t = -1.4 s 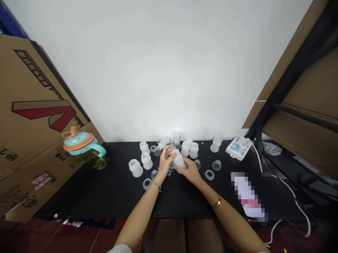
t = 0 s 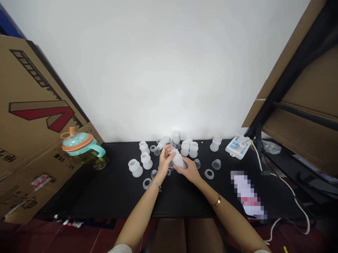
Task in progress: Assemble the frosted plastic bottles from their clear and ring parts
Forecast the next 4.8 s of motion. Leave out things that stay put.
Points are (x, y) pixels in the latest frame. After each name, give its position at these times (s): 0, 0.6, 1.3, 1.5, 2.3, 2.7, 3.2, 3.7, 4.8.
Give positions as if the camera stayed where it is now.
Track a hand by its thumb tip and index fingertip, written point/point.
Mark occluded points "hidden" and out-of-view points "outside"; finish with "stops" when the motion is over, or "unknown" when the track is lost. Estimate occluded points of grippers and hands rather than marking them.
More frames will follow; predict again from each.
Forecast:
left hand: (175, 152)/(172, 145) (174, 152)/(171, 146) (175, 152)/(171, 146) (176, 153)/(171, 146) (176, 153)/(171, 146) (176, 153)/(174, 148) (179, 154)/(179, 151) (179, 155)/(179, 151) (180, 157)/(180, 154)
right hand: (175, 166)/(176, 159) (175, 165)/(177, 160) (175, 166)/(176, 159) (174, 166)/(176, 159) (175, 166)/(176, 159) (175, 166)/(178, 160) (175, 167)/(178, 160) (173, 168)/(176, 162) (173, 172)/(176, 168)

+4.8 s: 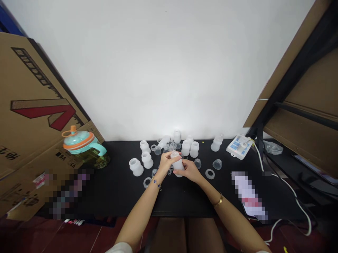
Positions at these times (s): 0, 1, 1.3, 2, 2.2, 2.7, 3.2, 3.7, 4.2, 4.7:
frosted plastic bottle with ring collar: (177, 164) (178, 166) (178, 166) (180, 161) (181, 160) (182, 159) (182, 160) (180, 156) stops
right hand: (174, 172)/(177, 168) (176, 175)/(176, 170) (175, 175)/(176, 169) (176, 166)/(176, 160) (177, 165)/(176, 159) (179, 163)/(177, 160) (179, 163)/(177, 159) (186, 154)/(184, 151) (193, 156)/(194, 152) (197, 168)/(193, 158)

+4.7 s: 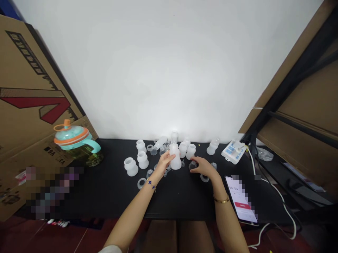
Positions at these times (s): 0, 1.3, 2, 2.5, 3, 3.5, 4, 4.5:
clear plastic dome cap: (193, 166) (192, 155) (191, 153) stops
right hand: (192, 171)/(189, 160) (188, 158)/(189, 150) (193, 151)/(191, 148) (198, 146)/(193, 149) (199, 147)/(193, 149) (198, 147)/(193, 148) (195, 150)/(193, 149) (193, 153)/(193, 147)

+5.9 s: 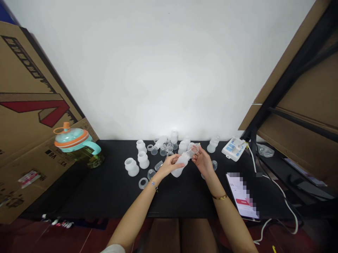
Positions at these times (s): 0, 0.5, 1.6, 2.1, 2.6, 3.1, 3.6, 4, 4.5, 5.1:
right hand: (198, 146)/(195, 146) (196, 148)/(194, 147) (191, 151)/(189, 147) (190, 152)/(189, 147) (190, 151)/(189, 146) stops

